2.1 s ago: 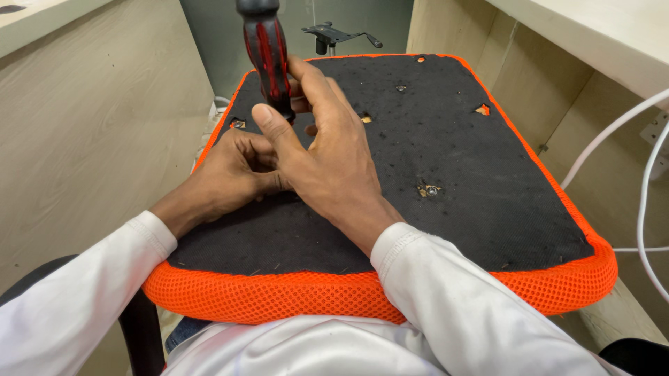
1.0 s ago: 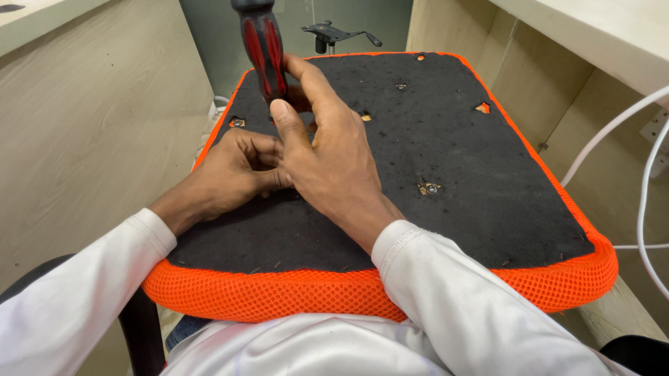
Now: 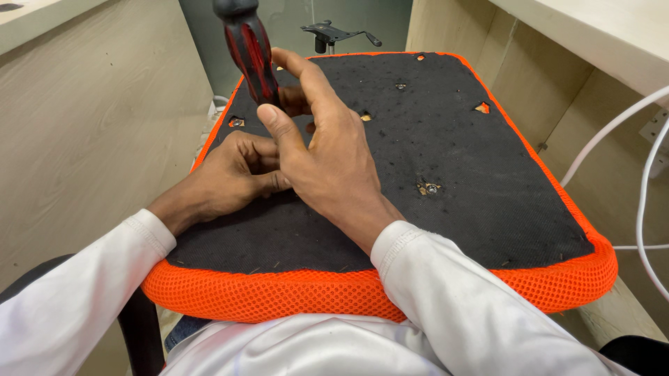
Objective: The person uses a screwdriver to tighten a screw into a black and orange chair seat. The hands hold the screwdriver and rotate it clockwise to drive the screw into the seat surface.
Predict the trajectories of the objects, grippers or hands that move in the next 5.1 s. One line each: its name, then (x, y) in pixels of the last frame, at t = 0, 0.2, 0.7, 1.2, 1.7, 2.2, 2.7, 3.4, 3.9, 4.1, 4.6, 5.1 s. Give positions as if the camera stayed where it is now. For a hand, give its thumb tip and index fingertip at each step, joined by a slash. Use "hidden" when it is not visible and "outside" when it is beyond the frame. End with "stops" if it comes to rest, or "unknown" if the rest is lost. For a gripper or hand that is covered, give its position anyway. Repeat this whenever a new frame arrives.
red and black screwdriver: (260, 76) (271, 75) (257, 75) (258, 76) (271, 70) (274, 71) (270, 70) (274, 79) (262, 75) (265, 75) (278, 75) (274, 74)
right hand: (257, 114)/(276, 56) (254, 115)/(275, 64) (257, 116)/(272, 67) (251, 116)/(272, 67) (268, 105)/(280, 61) (264, 113)/(284, 63) (251, 113)/(281, 59) (251, 117)/(279, 60) (254, 117)/(275, 60) (266, 112)/(279, 52) (252, 121)/(281, 66) (260, 110)/(283, 62)

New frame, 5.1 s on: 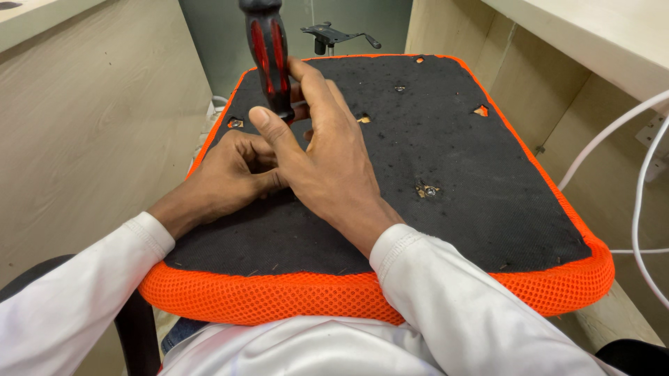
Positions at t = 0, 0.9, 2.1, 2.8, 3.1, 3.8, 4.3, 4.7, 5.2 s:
right hand: (259, 111)/(282, 62) (272, 104)/(287, 53) (271, 108)/(286, 51) (259, 110)/(286, 47) (264, 107)/(287, 45) (270, 106)/(284, 46) (266, 104)/(286, 43) (256, 116)/(279, 49) (253, 114)/(284, 46)

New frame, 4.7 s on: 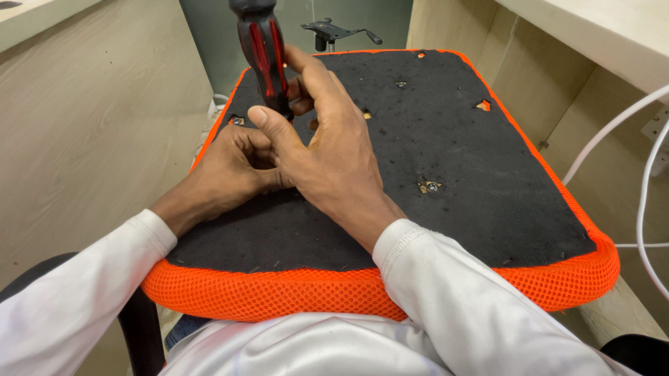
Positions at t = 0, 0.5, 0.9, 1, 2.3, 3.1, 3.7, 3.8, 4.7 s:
right hand: (257, 113)/(280, 45) (253, 111)/(284, 42) (255, 110)/(281, 55) (251, 112)/(279, 59) (269, 112)/(286, 48) (263, 109)/(284, 44) (266, 108)/(287, 44) (264, 115)/(286, 51) (266, 108)/(287, 44)

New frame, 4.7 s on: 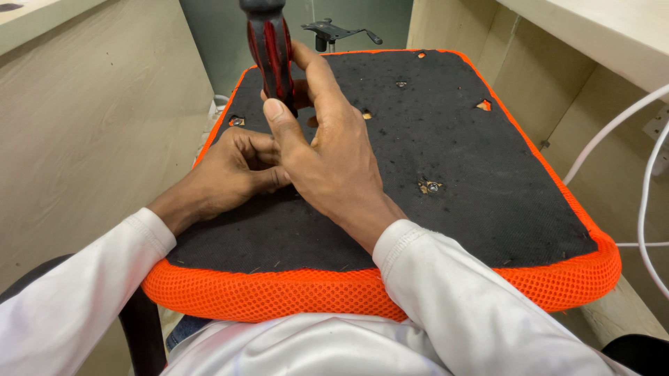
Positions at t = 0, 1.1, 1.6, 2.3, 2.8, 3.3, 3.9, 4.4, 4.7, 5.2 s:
left hand: (293, 174)/(303, 167) (299, 177)/(298, 165) (300, 182)/(294, 177) (297, 178)/(300, 167) (297, 178)/(302, 170) (301, 182)/(296, 175) (299, 182)/(299, 174) (294, 176)/(300, 170) (296, 177)/(298, 173) (294, 174)/(303, 166)
right hand: (265, 109)/(287, 45) (238, 128)/(275, 71) (248, 118)/(281, 61) (267, 106)/(286, 46) (257, 113)/(284, 53) (245, 120)/(279, 74) (249, 117)/(278, 64) (262, 107)/(283, 54) (252, 117)/(280, 68) (264, 105)/(285, 44)

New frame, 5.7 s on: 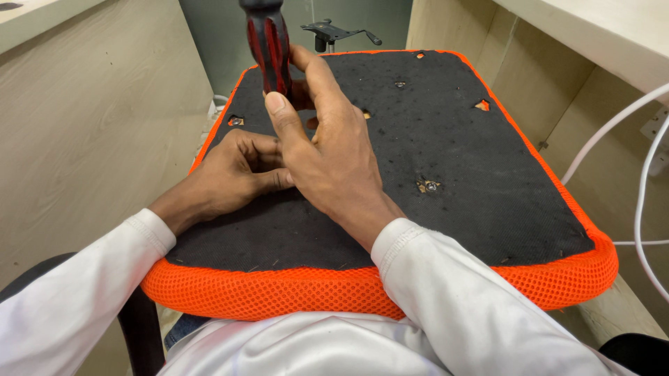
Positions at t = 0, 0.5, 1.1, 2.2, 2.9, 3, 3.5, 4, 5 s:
right hand: (265, 100)/(284, 45) (264, 106)/(290, 38) (270, 108)/(290, 40) (258, 114)/(279, 46) (251, 117)/(276, 49) (260, 112)/(278, 51) (255, 116)/(277, 54) (265, 109)/(280, 60) (261, 110)/(276, 56)

